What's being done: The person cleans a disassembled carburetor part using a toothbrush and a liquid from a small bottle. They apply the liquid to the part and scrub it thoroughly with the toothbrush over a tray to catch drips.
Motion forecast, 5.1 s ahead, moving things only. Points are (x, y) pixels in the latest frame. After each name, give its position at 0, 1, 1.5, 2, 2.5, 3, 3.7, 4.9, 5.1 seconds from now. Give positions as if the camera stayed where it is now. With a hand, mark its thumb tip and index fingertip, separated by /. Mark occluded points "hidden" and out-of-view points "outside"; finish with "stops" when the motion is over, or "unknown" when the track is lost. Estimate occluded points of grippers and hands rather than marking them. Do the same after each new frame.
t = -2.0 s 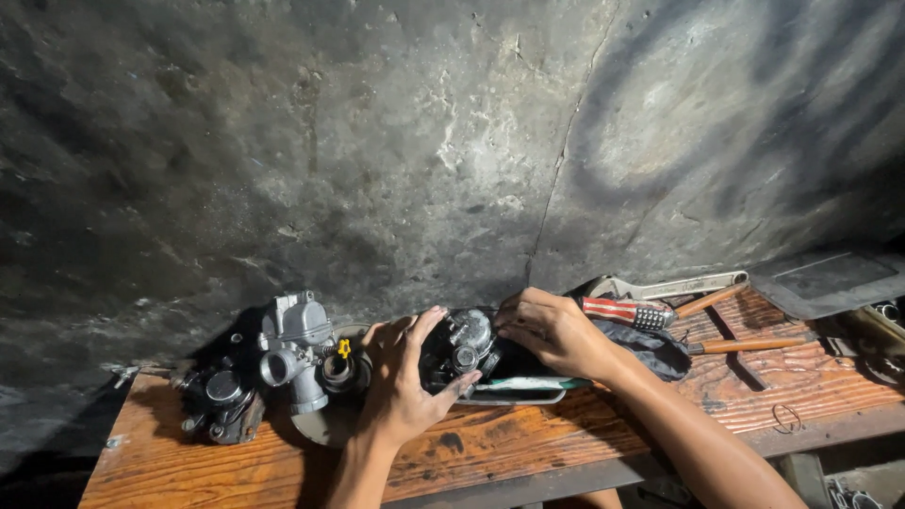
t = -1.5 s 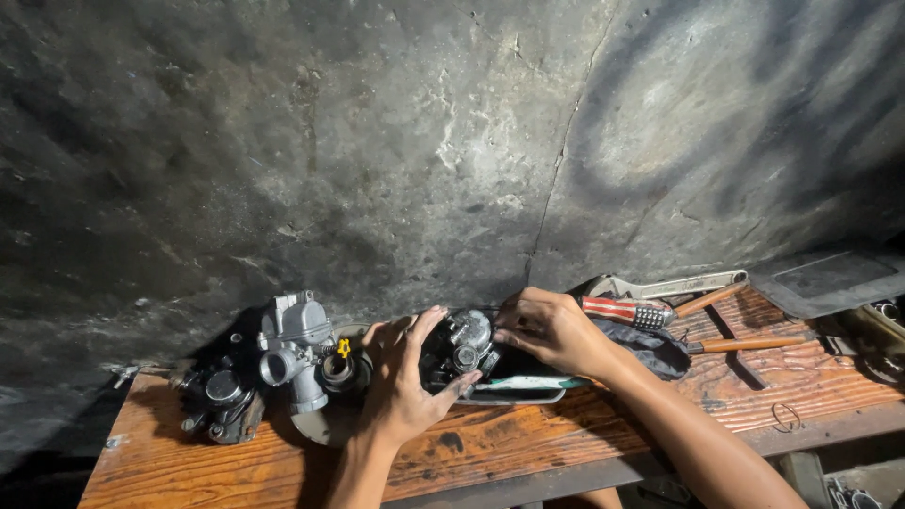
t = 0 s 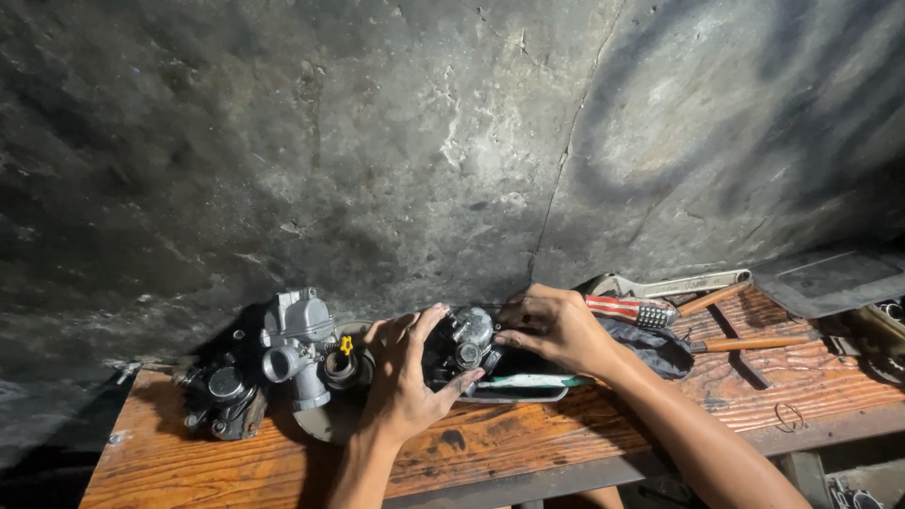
dark metal carburetor body: (457, 349) (456, 350) (458, 337) (456, 332) (456, 335) (510, 298) (521, 317) (499, 336) (501, 339)
silver carburetor float bowl: (472, 331) (472, 334) (478, 323) (474, 321) (471, 323) (532, 286) (538, 293) (559, 308) (560, 306)
left hand: (486, 374)/(444, 310) (485, 377)/(441, 311) (457, 354)/(464, 305) (466, 370)/(460, 302) (473, 368)/(448, 295) (541, 330)/(511, 240) (560, 322)/(512, 237) (461, 356)/(496, 303) (460, 347)/(493, 303)
right hand: (500, 342)/(503, 323) (510, 328)/(507, 320) (486, 390)/(490, 384) (423, 419)/(401, 395) (521, 337)/(521, 324) (580, 297)/(576, 280) (534, 348)/(548, 275) (558, 316)/(571, 294) (559, 316)/(575, 293)

